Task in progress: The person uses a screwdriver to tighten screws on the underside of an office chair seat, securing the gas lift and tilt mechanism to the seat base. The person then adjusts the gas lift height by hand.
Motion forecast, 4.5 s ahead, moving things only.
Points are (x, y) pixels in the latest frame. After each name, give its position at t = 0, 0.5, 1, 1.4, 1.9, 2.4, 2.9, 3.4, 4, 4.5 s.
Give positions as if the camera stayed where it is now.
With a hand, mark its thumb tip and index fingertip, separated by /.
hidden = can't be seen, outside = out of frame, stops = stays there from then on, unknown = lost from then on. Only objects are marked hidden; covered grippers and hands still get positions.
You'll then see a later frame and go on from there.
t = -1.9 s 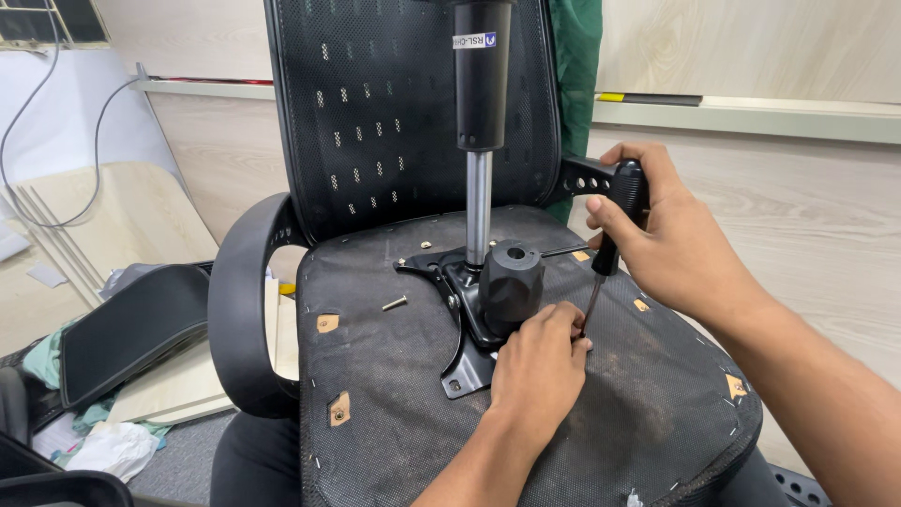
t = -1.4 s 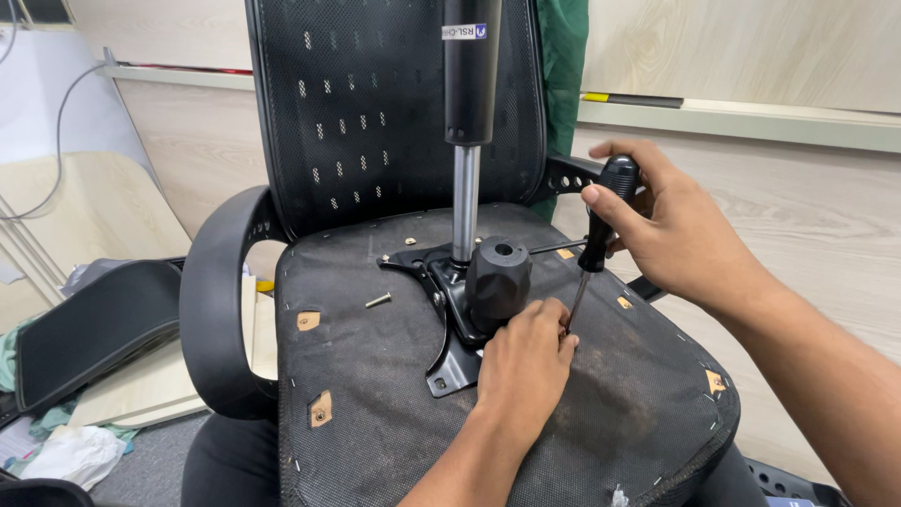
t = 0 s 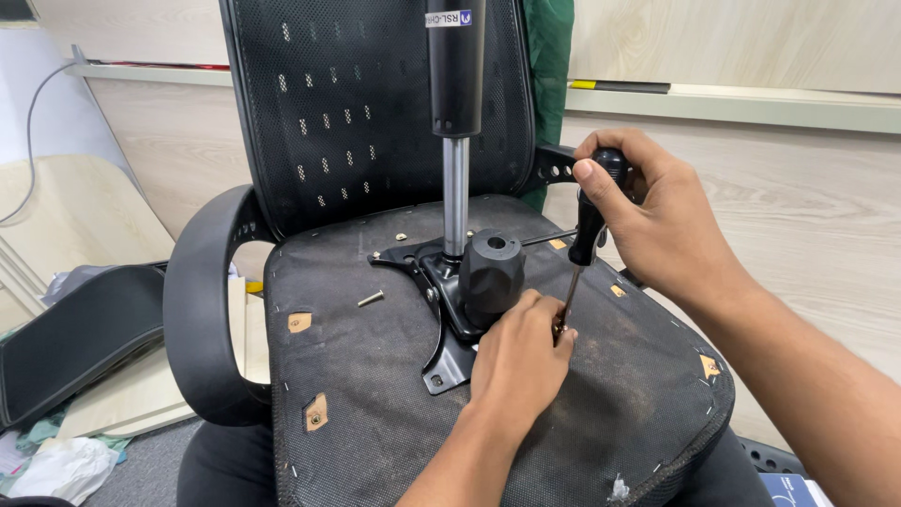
black-handled screwdriver: (586, 242) (589, 240) (590, 241) (593, 243) (604, 243) (592, 239) (593, 243) (578, 243) (578, 243) (589, 242)
right hand: (583, 172)/(581, 167) (584, 165)/(578, 164) (593, 152)/(578, 140) (594, 153)/(582, 170) (604, 163)/(593, 170) (594, 173)/(614, 167) (580, 175)/(600, 171) (573, 184)/(565, 153) (565, 175)/(564, 168) (580, 169)/(580, 168)

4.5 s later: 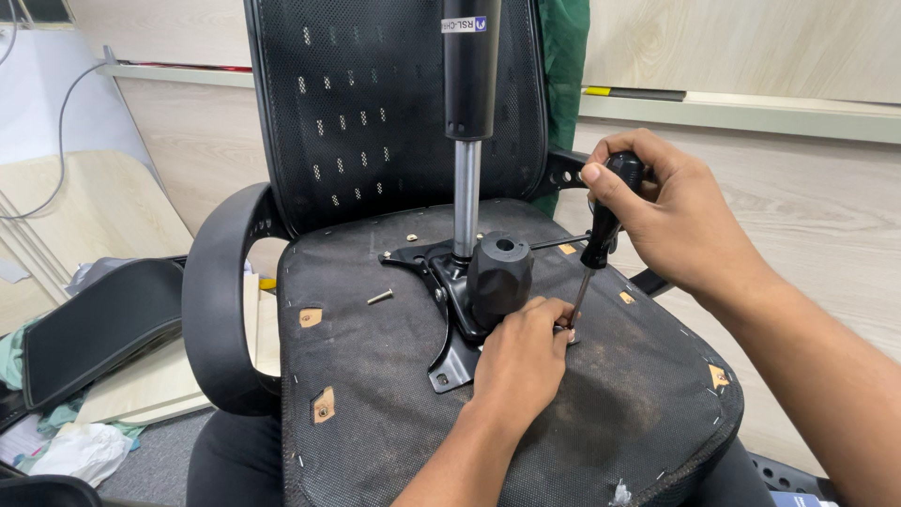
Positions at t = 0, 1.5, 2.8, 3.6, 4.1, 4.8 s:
black-handled screwdriver: (598, 246) (624, 234) (652, 372) (668, 385) (666, 386) (661, 383)
left hand: (569, 331)/(569, 316) (566, 334)/(572, 319) (547, 339)/(552, 299) stops
right hand: (590, 174)/(590, 173) (644, 152)/(652, 111) (556, 328)/(598, 343) (569, 333)/(574, 338) (566, 332)/(567, 339) (558, 325)/(579, 343)

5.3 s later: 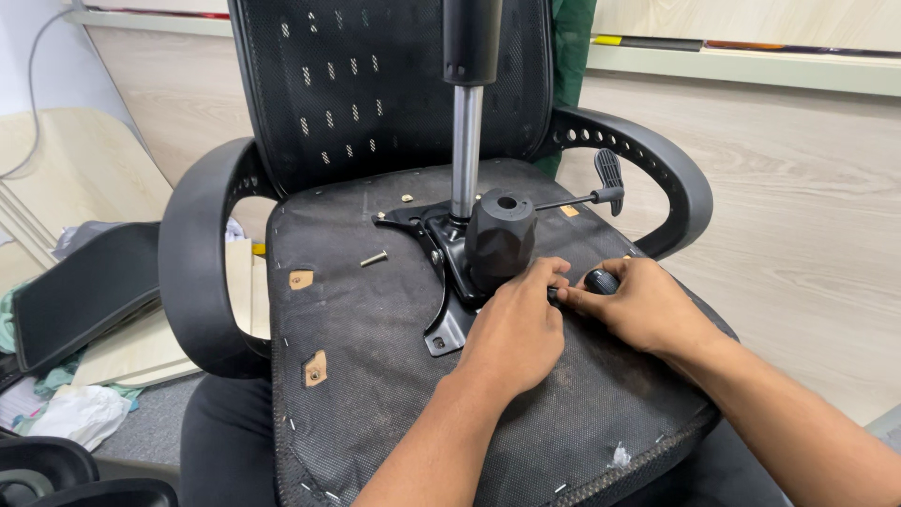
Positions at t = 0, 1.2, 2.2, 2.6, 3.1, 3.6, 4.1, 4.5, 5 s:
right hand: (562, 294)/(586, 312) (564, 297)/(590, 301) (554, 289)/(573, 299) (554, 290)/(575, 291) (559, 288)/(570, 290) (566, 286)/(577, 299) (564, 288)/(581, 297) (571, 293)/(576, 294) (577, 295)/(565, 291)

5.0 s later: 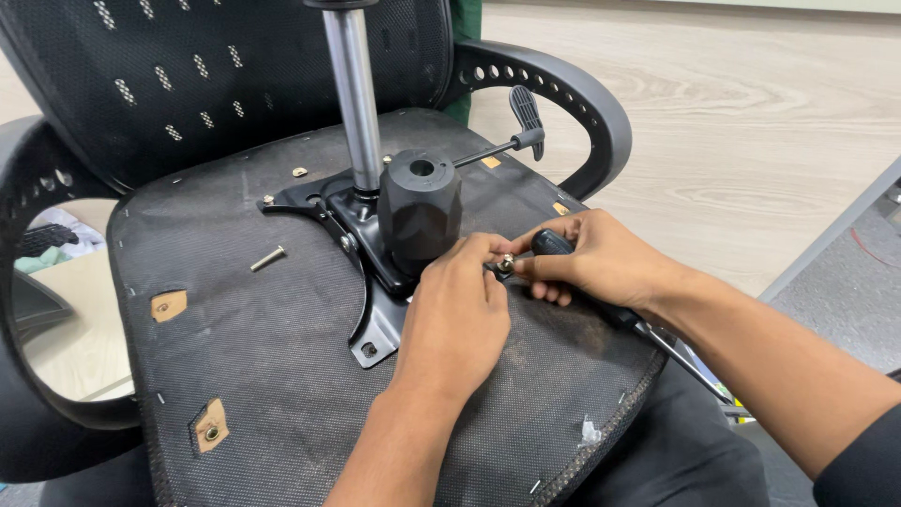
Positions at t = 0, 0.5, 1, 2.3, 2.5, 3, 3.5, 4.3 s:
black-handled screwdriver: (625, 317) (607, 316) (602, 315) (609, 324) (608, 322) (607, 320) (608, 322) (601, 321)
right hand: (521, 264)/(506, 260) (498, 256)/(516, 268) (496, 253)/(522, 269) (501, 260)/(522, 276) (506, 259)/(511, 268) (500, 257)/(515, 275) (501, 252)/(514, 273) (505, 259)/(542, 258)

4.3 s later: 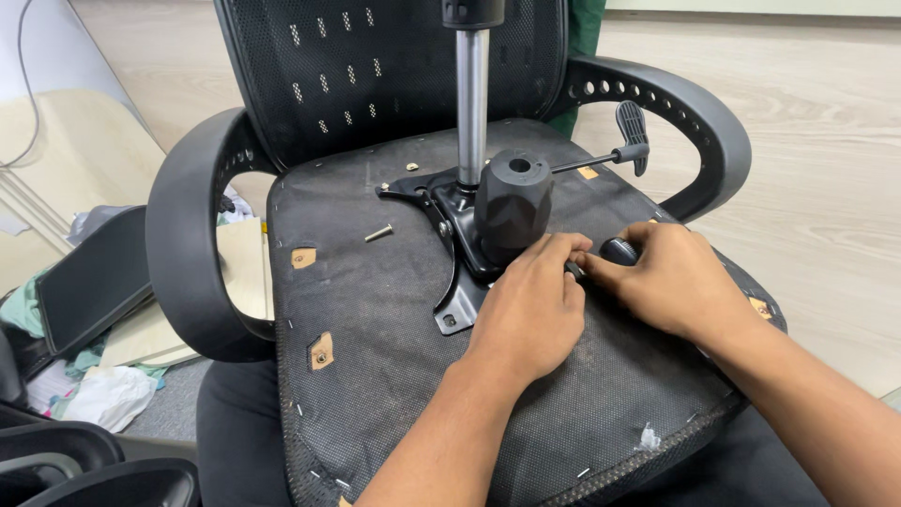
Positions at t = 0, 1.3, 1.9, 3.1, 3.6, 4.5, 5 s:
black-handled screwdriver: (679, 335) (691, 345) (694, 346) (697, 345) (696, 346) (699, 344) (702, 350)
silver screw: hidden (590, 269) (597, 272) (602, 265) (600, 264) stops
left hand: (567, 277)/(581, 244) (570, 278)/(596, 256) (596, 284)/(606, 243) (605, 273)/(592, 266) (600, 274)/(590, 262) (610, 260)/(604, 248) (605, 266)/(604, 246)
right hand: (585, 262)/(624, 267) (583, 263)/(596, 279) (608, 255)/(601, 257) (611, 251)/(609, 268) (610, 250)/(610, 267) (613, 244)/(602, 256) (609, 250)/(592, 258)

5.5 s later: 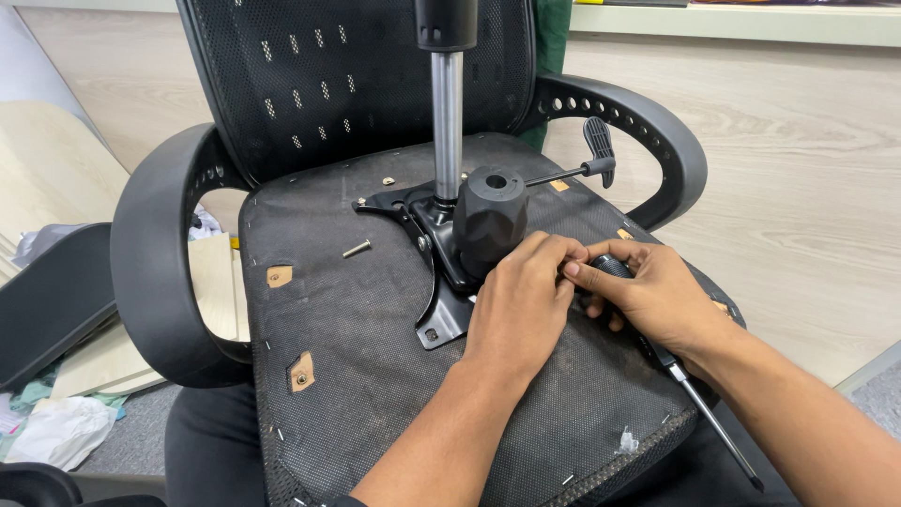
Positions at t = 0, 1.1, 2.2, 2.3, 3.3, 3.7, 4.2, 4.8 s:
silver screw: hidden (572, 275) (525, 299) (525, 299) (506, 295) (459, 285) (407, 275) (351, 263)
left hand: (569, 276)/(574, 258) (580, 281)/(581, 258) (536, 340)/(505, 284) (535, 333)/(500, 286) (520, 302)/(507, 279) (513, 304)/(507, 305) (482, 289)/(475, 286) (351, 272)/(348, 254)

